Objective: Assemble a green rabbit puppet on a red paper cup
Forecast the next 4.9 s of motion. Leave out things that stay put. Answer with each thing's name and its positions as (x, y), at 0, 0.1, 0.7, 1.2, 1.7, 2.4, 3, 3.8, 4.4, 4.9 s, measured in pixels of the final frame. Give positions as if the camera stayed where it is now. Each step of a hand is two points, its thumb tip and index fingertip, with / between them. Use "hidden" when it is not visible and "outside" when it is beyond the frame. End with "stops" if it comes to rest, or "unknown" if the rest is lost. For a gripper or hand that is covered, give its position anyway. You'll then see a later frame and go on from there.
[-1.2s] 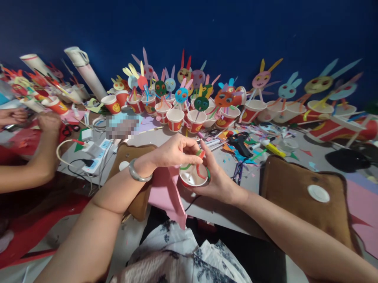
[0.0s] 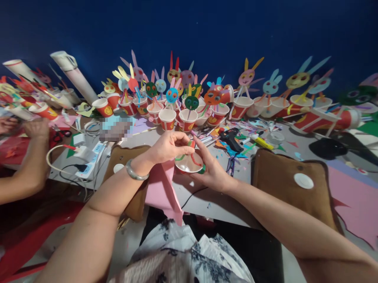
red paper cup with green and red strips: (190, 163) (190, 163) (189, 163) (190, 162) (189, 163) (189, 167) (190, 168) (189, 168) (187, 168) (188, 171)
left hand: (198, 152)/(190, 150) (198, 151)/(191, 150) (198, 151)/(191, 151) (202, 150)/(192, 147) (203, 147)/(193, 148) (204, 152)/(193, 152) (205, 157)/(197, 155) (200, 149)/(198, 147) stops
right hand: (185, 174)/(194, 134) (185, 174)/(193, 135) (185, 174)/(192, 136) (186, 172)/(193, 136) (185, 174)/(190, 138) (197, 157)/(197, 141) (199, 149)/(202, 152) (201, 148)/(202, 149) stops

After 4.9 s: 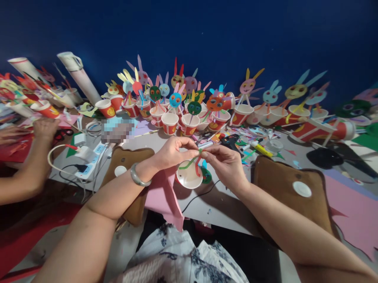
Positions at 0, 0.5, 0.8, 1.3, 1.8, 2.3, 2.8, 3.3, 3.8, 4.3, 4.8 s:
red paper cup with green and red strips: (190, 175) (189, 176) (187, 171) (189, 166) (192, 164) (194, 167) (193, 169) (192, 168) (191, 171) (192, 170) (190, 173)
right hand: (202, 153)/(201, 153) (200, 154)/(200, 154) (192, 185)/(196, 139) (185, 178)/(196, 139) (187, 175)/(197, 140) (186, 175)/(194, 144) (186, 177)/(191, 148) (187, 177)/(191, 148) (187, 175)/(189, 153) (186, 181)/(189, 152) (190, 173)/(195, 153)

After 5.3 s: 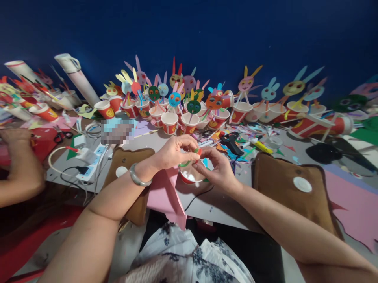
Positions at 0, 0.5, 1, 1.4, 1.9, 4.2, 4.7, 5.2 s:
right hand: (193, 163)/(197, 158) (193, 161)/(194, 163) (193, 162)/(194, 163) (192, 161)/(196, 166) (194, 171)/(193, 156) outside/(187, 278) (246, 178)/(246, 183) unknown

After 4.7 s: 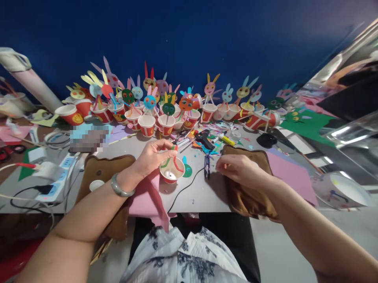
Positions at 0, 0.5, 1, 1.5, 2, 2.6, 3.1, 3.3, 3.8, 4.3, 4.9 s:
yellow glue stick: (228, 140) (228, 140) (228, 140) (225, 138) (203, 130) (187, 137) (189, 138) (189, 138) (185, 138) (189, 133) (189, 153)

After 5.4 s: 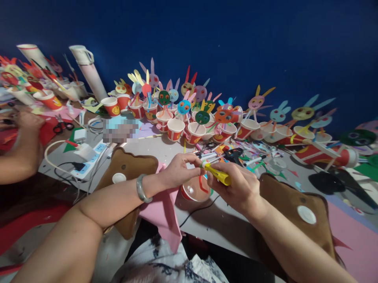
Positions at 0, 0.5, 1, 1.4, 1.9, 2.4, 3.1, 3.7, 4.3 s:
yellow glue stick: (216, 173) (213, 167) (228, 159) (216, 172) (212, 169) (221, 157) (210, 173) (216, 173) (225, 174)
left hand: (210, 171)/(202, 172) (210, 167)/(198, 169) (208, 168)/(197, 169) (207, 167)/(199, 168) (210, 168)/(200, 167) (208, 168)/(199, 169) (204, 166)/(200, 168) stops
right hand: (208, 174)/(209, 168) (205, 168)/(207, 161) (217, 159)/(221, 153) (208, 172)/(209, 166) (203, 170)/(207, 163) (212, 159)/(217, 153) (205, 173)/(204, 167) (208, 173)/(211, 169) (213, 171)/(218, 166)

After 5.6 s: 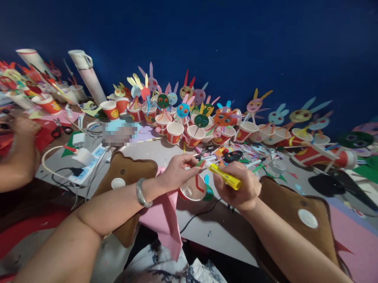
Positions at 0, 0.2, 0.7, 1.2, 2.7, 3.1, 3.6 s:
yellow glue stick: (224, 175) (212, 177) (215, 179) (224, 178) (229, 169) (209, 172) (209, 170)
right hand: (211, 172)/(218, 168) (205, 175)/(207, 172) (208, 178)/(210, 175) (212, 173)/(217, 171) (217, 171)/(223, 161) (204, 170)/(202, 165) (204, 170)/(205, 165)

